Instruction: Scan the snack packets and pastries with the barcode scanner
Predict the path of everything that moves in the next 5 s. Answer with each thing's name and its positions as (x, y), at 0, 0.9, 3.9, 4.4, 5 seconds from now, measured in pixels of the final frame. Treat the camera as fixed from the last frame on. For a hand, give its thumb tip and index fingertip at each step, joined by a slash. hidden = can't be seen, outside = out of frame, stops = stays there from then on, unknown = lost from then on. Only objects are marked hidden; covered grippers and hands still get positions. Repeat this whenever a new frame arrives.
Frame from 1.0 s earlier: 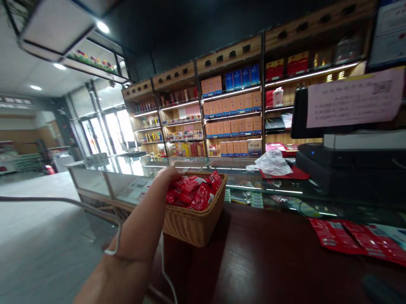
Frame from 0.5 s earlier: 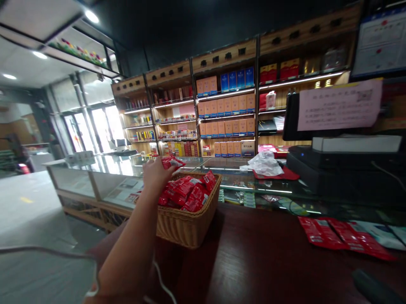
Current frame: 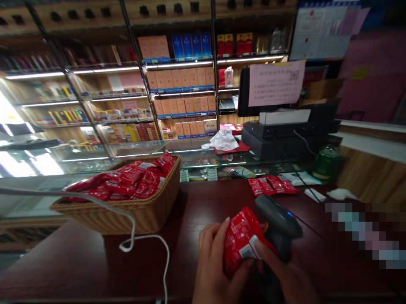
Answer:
handheld barcode scanner: (278, 226) (313, 269) hidden hidden (290, 233)
red snack packet: (243, 241) outside (243, 188) stops
left hand: (241, 258)/(226, 218) outside (229, 177)/(221, 169) (167, 159)/(156, 163) (177, 152)/(174, 152)
right hand: (256, 242)/(261, 238) (291, 294)/(291, 268) unknown

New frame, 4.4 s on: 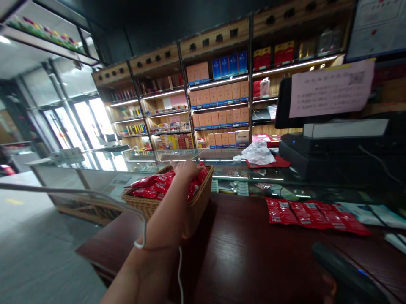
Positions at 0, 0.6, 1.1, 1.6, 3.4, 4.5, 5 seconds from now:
handheld barcode scanner: hidden (359, 289) (377, 300) (387, 295) hidden hidden hidden
red snack packet: hidden (223, 156) (309, 288) (303, 294) (373, 250) (381, 252) (381, 252)
left hand: (202, 166)/(193, 168) (213, 162)/(211, 161) (293, 289)/(286, 277) (275, 279)/(285, 299) (360, 248)/(360, 247) (212, 164)/(212, 162) (168, 169)/(166, 162)

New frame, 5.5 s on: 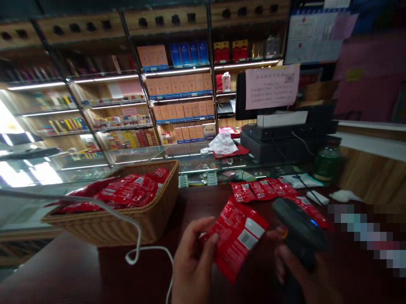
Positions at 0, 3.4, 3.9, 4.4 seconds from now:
handheld barcode scanner: (299, 234) (305, 250) (304, 252) hidden
red snack packet: (236, 236) (275, 211) stops
red snack packet: hidden hidden (151, 178) (232, 254)
right hand: (279, 244)/(274, 242) (298, 252)/(287, 265) (299, 262)/(289, 260) unknown

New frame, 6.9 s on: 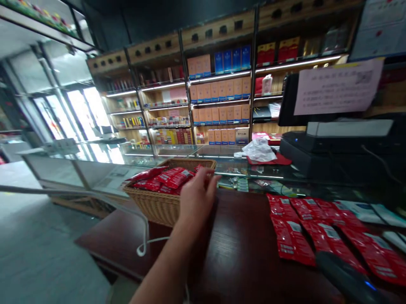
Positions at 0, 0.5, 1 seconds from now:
red snack packet: hidden (176, 174) (279, 284)
left hand: (218, 179)/(214, 176) (168, 172)/(168, 163) (249, 264)/(245, 251)

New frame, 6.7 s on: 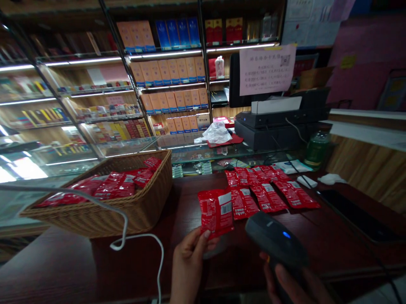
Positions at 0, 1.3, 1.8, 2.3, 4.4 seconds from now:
red snack packet: (216, 212) (256, 175) (244, 178) stops
red snack packet: hidden hidden hidden (186, 161) (232, 202)
left hand: (213, 230)/(213, 230) (256, 166)/(256, 168) unknown

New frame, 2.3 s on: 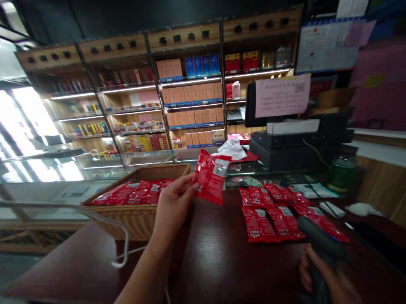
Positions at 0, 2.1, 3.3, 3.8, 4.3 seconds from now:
red snack packet: (211, 177) (248, 220) (260, 217) stops
red snack packet: hidden hidden (146, 194) (141, 184) (260, 288)
left hand: (199, 184)/(199, 175) (246, 233)/(242, 234) (143, 192)/(140, 193) (124, 195)/(124, 189) (246, 264)/(241, 264)

